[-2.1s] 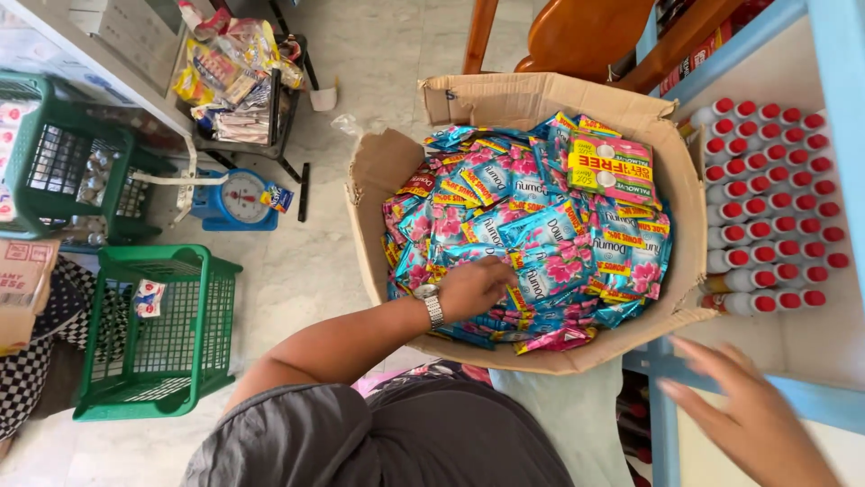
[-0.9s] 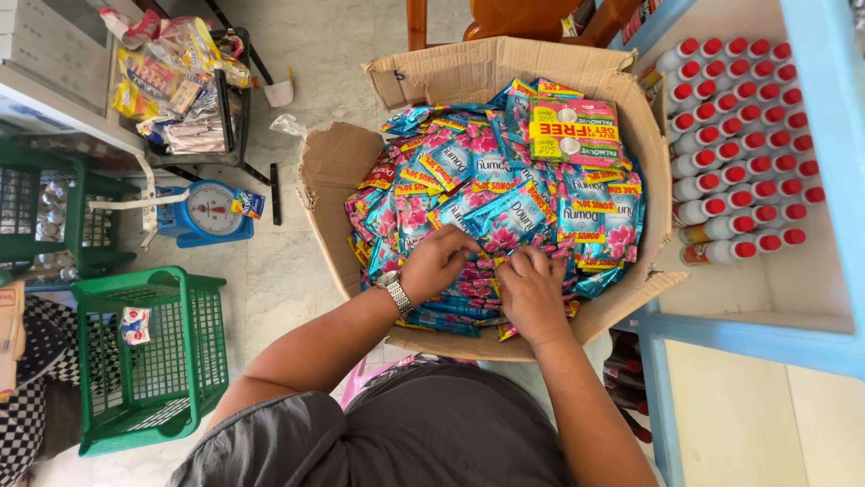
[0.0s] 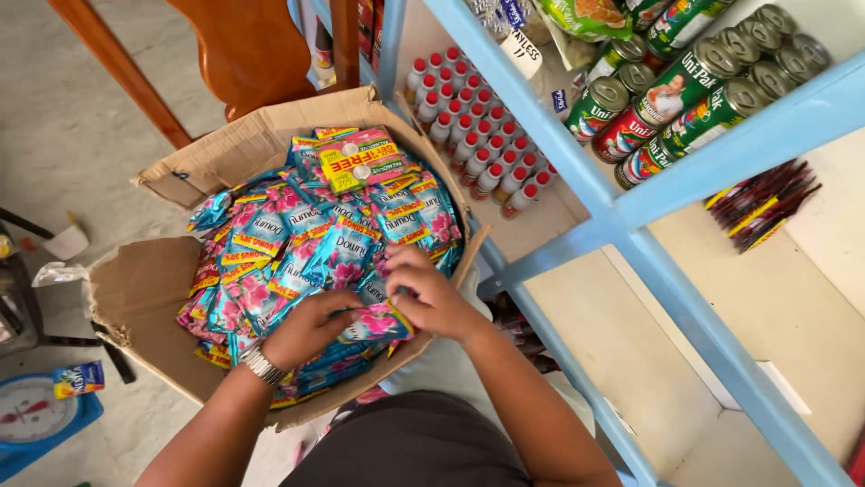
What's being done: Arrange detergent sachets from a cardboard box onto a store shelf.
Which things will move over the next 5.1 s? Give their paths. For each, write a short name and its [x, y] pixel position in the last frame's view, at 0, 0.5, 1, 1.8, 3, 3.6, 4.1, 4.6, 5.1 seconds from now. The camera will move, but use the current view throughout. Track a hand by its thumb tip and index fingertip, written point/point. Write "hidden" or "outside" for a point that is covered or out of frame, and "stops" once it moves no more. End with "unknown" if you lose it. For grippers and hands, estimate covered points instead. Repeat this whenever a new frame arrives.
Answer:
blue floral Downy sachet pack: [374, 322] [458, 335] [460, 332] [455, 335] [473, 320] [460, 325] [480, 314] [573, 299] [782, 207]
left hand: [356, 316]/[361, 305] [445, 336]/[455, 323] [426, 326]/[440, 298] [415, 316]/[419, 295] [449, 317]/[455, 303] [452, 319]/[452, 312] [446, 320]/[450, 301] [524, 307]/[531, 290] [701, 237]/[717, 225]
right hand: [393, 300]/[391, 290] [461, 340]/[454, 323] [489, 324]/[482, 319] [485, 336]/[488, 336] [494, 311]/[493, 309] [466, 328]/[466, 310] [517, 317]/[517, 315] [625, 297]/[625, 292] [810, 192]/[812, 187]

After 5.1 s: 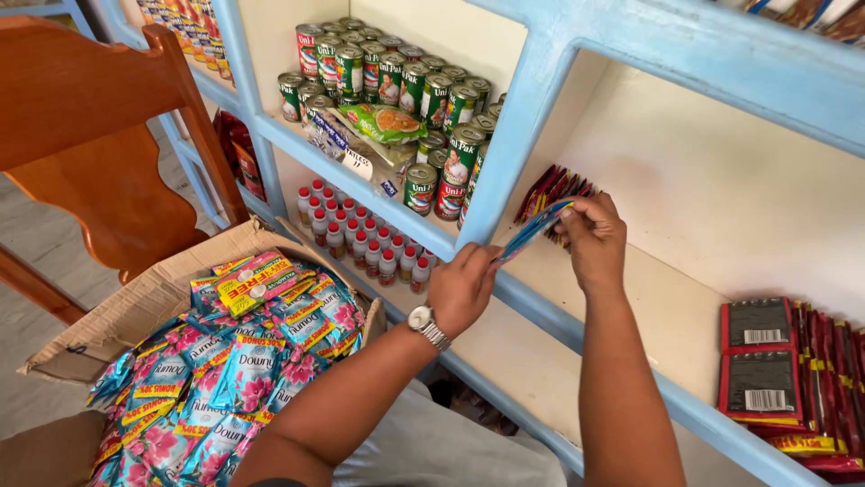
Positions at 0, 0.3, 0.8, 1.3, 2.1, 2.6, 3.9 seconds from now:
blue floral Downy sachet pack: [535, 227] [529, 220] [519, 227] [513, 225] [505, 237] [502, 251] [502, 251]
left hand: [494, 264]/[499, 252] [502, 258]/[509, 248] [491, 278]/[508, 256] [481, 292]/[501, 263] [484, 306]/[506, 272] [394, 337]/[408, 312] [264, 400]/[266, 377]
right hand: [563, 211]/[561, 207] [543, 208]/[541, 207] [532, 216]/[525, 220] [532, 213]/[526, 210] [520, 212]/[525, 213] [527, 214]/[528, 219] [282, 369]/[287, 350]

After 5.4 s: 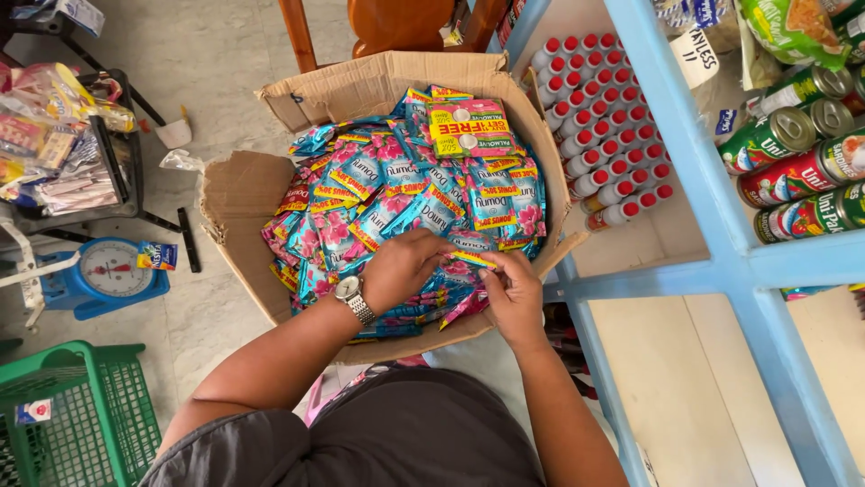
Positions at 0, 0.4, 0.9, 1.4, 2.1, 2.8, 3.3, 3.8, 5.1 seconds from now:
blue floral Downy sachet pack: [469, 249] [462, 266] [472, 279] [505, 290] [570, 342] outside outside outside outside
left hand: [443, 259]/[452, 249] [443, 259]/[445, 253] [449, 270]/[461, 249] [458, 269]/[464, 261] [520, 310]/[531, 305] [803, 339]/[824, 335] [861, 304]/outside [850, 295]/outside [693, 291]/[726, 281]
right hand: [481, 273]/[482, 258] [481, 270]/[480, 259] [511, 264]/[513, 262] [546, 288]/[545, 284] [558, 343]/[558, 339] outside outside outside [805, 283]/outside

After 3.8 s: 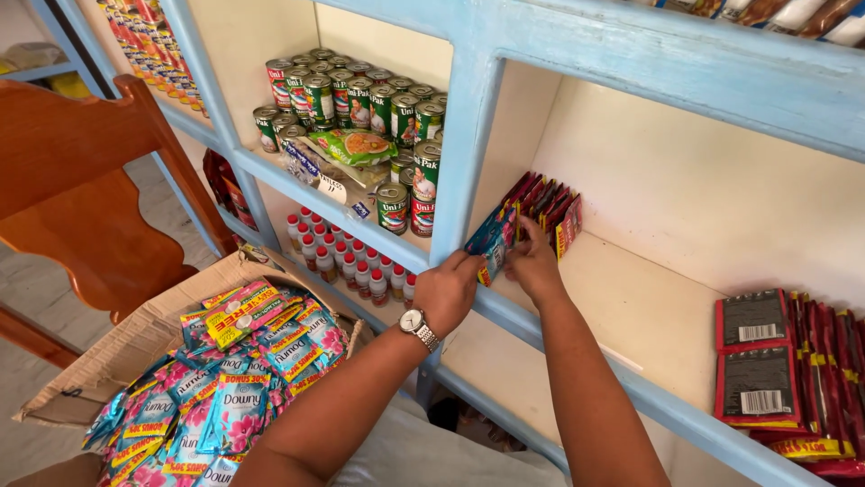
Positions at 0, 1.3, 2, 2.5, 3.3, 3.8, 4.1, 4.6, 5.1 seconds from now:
blue floral Downy sachet pack: [495, 254] [491, 263] [459, 277] [446, 271] [435, 284] [444, 282] [429, 287] stops
left hand: [472, 274]/[483, 261] [402, 335]/[414, 314] [304, 425]/[312, 410] [327, 436]/[335, 424] [326, 438]/[333, 424] [326, 430]/[332, 419] [258, 431]/[264, 417] [271, 453]/[278, 438] [312, 463]/[309, 451]
right hand: [508, 252]/[519, 221] [480, 276]/[499, 225] [488, 275]/[515, 229] [486, 276]/[513, 227] [491, 277]/[512, 231] [500, 279]/[522, 232] [513, 273]/[532, 241] outside outside

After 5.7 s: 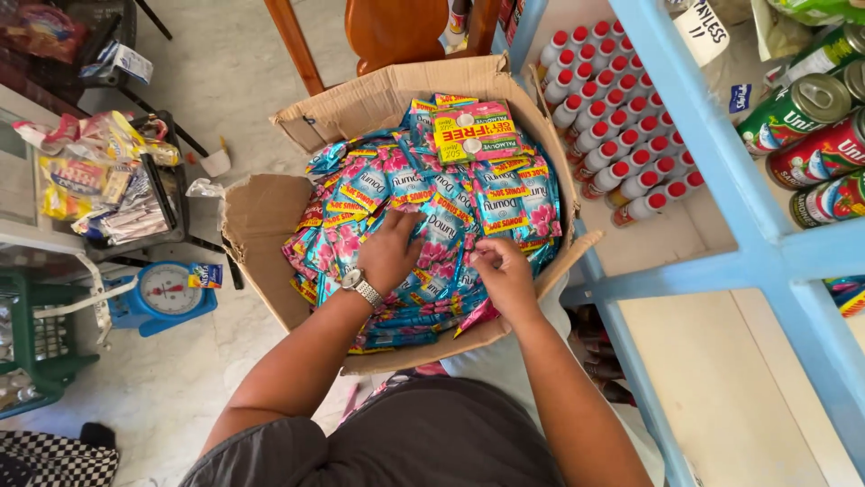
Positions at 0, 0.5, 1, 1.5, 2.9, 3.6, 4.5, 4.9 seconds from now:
blue floral Downy sachet pack: [439, 231] [444, 236] [483, 262] [487, 270] [485, 265] [494, 250] [520, 289] [577, 273]
left hand: [421, 238]/[421, 214] [423, 241]/[422, 230] [460, 272]/[459, 266] [454, 280]/[452, 268] [462, 252]/[470, 227] [463, 229]/[467, 223] [447, 287]/[480, 290] [454, 272]/[475, 257]
right hand: [469, 256]/[473, 247] [459, 269]/[468, 261] [503, 237]/[475, 237] [517, 240]/[508, 228] [497, 242]/[500, 235] [522, 269]/[515, 270] [544, 250]/[492, 244] [582, 254]/[562, 230]

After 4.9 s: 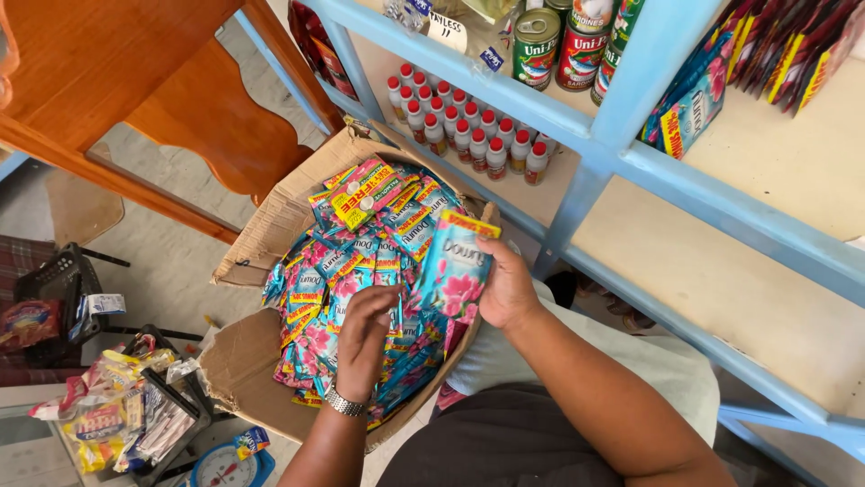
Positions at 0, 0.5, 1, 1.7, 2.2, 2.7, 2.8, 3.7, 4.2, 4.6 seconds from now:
blue floral Downy sachet pack: [456, 265] [459, 274] [476, 298] [593, 230] [759, 130] [738, 112] [733, 109] [719, 109] [710, 112] [704, 120]
left hand: [388, 318]/[393, 298] [429, 305]/[424, 278] [434, 312]/[439, 298] [539, 260]/[539, 244] [708, 167]/[704, 158] [704, 149]/[702, 137] [700, 147]/[705, 135] [691, 144]/[703, 124] [557, 210]/[561, 192] [509, 251]/[511, 242]
right hand: [474, 242]/[454, 232] [474, 258]/[472, 245] [505, 292]/[499, 272] [646, 209]/[648, 204] [816, 84]/[824, 72] [775, 69]/[772, 59] [765, 74]/[760, 64] [720, 120]/[741, 65] [717, 125]/[742, 78] [719, 127]/[745, 80]

